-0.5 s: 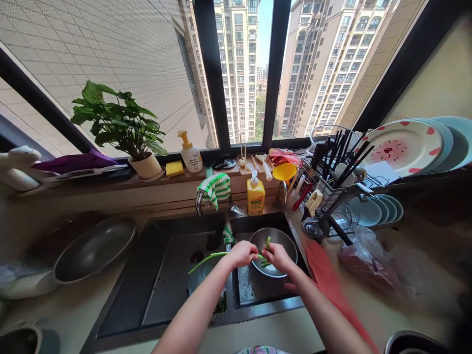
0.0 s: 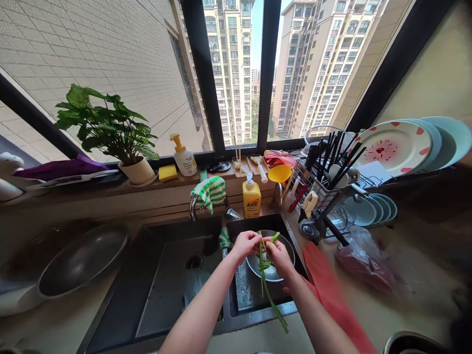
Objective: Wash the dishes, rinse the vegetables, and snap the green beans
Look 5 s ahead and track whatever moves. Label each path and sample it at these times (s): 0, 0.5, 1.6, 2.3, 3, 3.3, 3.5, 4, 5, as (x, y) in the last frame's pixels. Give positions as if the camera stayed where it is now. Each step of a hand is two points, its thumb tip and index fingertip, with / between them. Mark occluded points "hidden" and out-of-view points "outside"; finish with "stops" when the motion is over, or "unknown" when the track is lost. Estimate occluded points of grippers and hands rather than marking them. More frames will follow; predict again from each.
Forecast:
long green beans: (264, 275) (266, 265) (271, 245) (259, 268) (260, 267) (261, 267) (262, 256) (258, 264) (268, 263)
left hand: (265, 236)/(262, 240) (264, 242)/(259, 244) (277, 250)/(269, 250) (270, 243)/(268, 252) (265, 237)/(261, 244) (270, 249)/(262, 251) (268, 248)/(266, 253) (262, 242)/(259, 244) (265, 243)/(260, 249)
right hand: (263, 240)/(261, 242) (260, 246)/(261, 251) (272, 238)/(274, 241) (269, 240)/(270, 243) (264, 244)/(264, 245) (264, 242)/(267, 247) (266, 242)/(265, 244) (269, 251)/(269, 251) (261, 248)/(262, 253)

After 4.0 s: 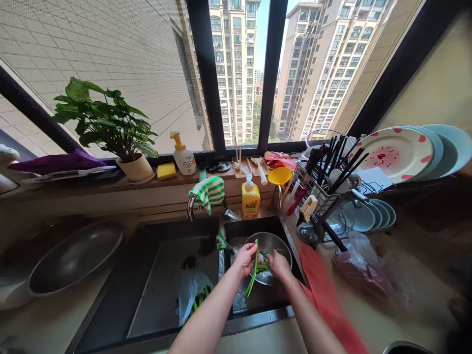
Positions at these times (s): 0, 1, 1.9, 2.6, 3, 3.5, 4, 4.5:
long green beans: (255, 266) (265, 266) (266, 260) (264, 264) (264, 264) (259, 255) (258, 250) hidden
left hand: (260, 244)/(256, 247) (262, 245)/(258, 251) (260, 244)/(256, 249) (266, 252)/(262, 252) (267, 258)/(263, 252) (260, 247)/(258, 244) (260, 244)/(256, 245) (248, 262)/(248, 256)
right hand: (266, 254)/(267, 254) (259, 251)/(260, 255) (265, 245)/(265, 248) (263, 248)/(262, 246) (260, 248)/(259, 247) (262, 249)/(261, 250) (264, 248)/(264, 253) (280, 255)/(276, 253)

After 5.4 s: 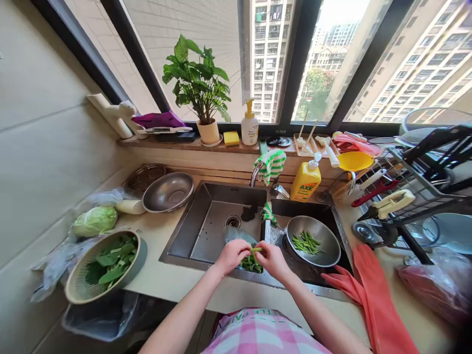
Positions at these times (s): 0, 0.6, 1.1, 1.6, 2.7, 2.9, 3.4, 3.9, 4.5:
long green beans: (254, 251) (333, 226) (325, 259) (319, 256) (292, 259) (301, 259) (320, 262) (317, 266) (329, 271)
left hand: (252, 254)/(256, 254) (330, 228)/(331, 233) (331, 220)/(326, 222) (330, 221)/(322, 223) (318, 228)/(312, 231) (318, 222)/(312, 223) (322, 227)/(311, 229) (311, 231)/(307, 232) (319, 230)/(313, 230)
right hand: (255, 253)/(254, 254) (335, 221)/(330, 221) (334, 214)/(328, 215) unknown

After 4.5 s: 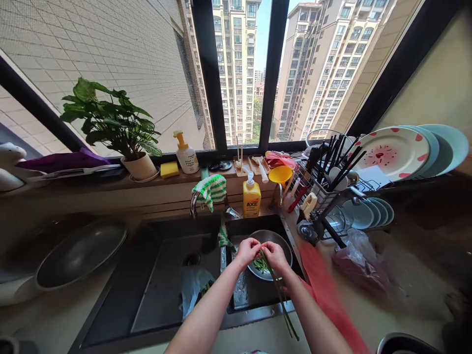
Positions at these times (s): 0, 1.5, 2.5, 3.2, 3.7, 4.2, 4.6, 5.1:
long green beans: (277, 285) (255, 278) (263, 275) (265, 256) (262, 256) (252, 256) (249, 265) (258, 265)
left hand: (264, 245)/(260, 246) (267, 254)/(262, 256) (259, 241)/(256, 245) (263, 258)/(263, 257) (264, 265)/(260, 267) (252, 252)/(254, 253) (258, 247)/(257, 248) (261, 248)/(261, 247)
right hand: (261, 247)/(260, 250) (261, 247)/(263, 252) (265, 244)/(267, 249) (264, 245)/(267, 251) (261, 257)/(266, 262) (263, 246)/(262, 258) (268, 260)/(272, 260) (259, 249)/(261, 253)

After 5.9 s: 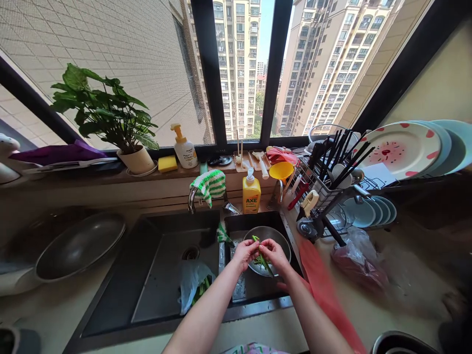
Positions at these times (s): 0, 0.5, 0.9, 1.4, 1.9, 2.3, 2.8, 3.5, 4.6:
long green beans: (263, 257) (266, 252) (266, 245) hidden hidden hidden hidden hidden hidden
long green beans: hidden hidden hidden hidden hidden hidden hidden (234, 297) (257, 244)
left hand: (261, 241)/(258, 243) (266, 245)/(261, 247) (271, 251)/(266, 254) (261, 245)/(263, 243) (240, 255)/(244, 252) (186, 311)/(197, 297) (201, 285)/(207, 281) (259, 245)/(258, 247) (259, 245)/(256, 249)
right hand: (259, 246)/(262, 247) (268, 240)/(268, 245) (267, 241)/(269, 241) (269, 251)/(266, 248) (276, 254)/(272, 254) (255, 264)/(254, 264) (256, 274)/(255, 273) (258, 239)/(258, 240) (259, 246)/(261, 248)

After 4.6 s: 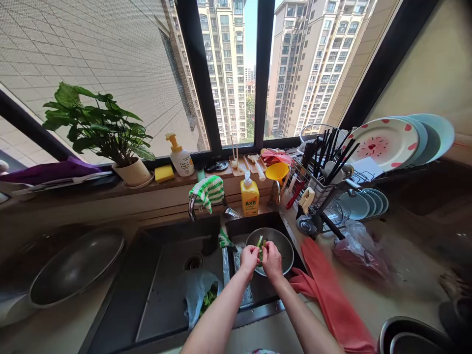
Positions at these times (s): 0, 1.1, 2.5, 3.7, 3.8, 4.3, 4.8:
long green beans: (260, 246) (249, 271) (264, 285) (261, 279) (255, 275) (262, 269) (259, 269)
left hand: (262, 246)/(259, 251) (262, 254)/(263, 259) (263, 246)/(259, 252) (261, 244)/(257, 247) (258, 240)/(254, 243) (267, 257)/(262, 251) (266, 252)/(261, 251)

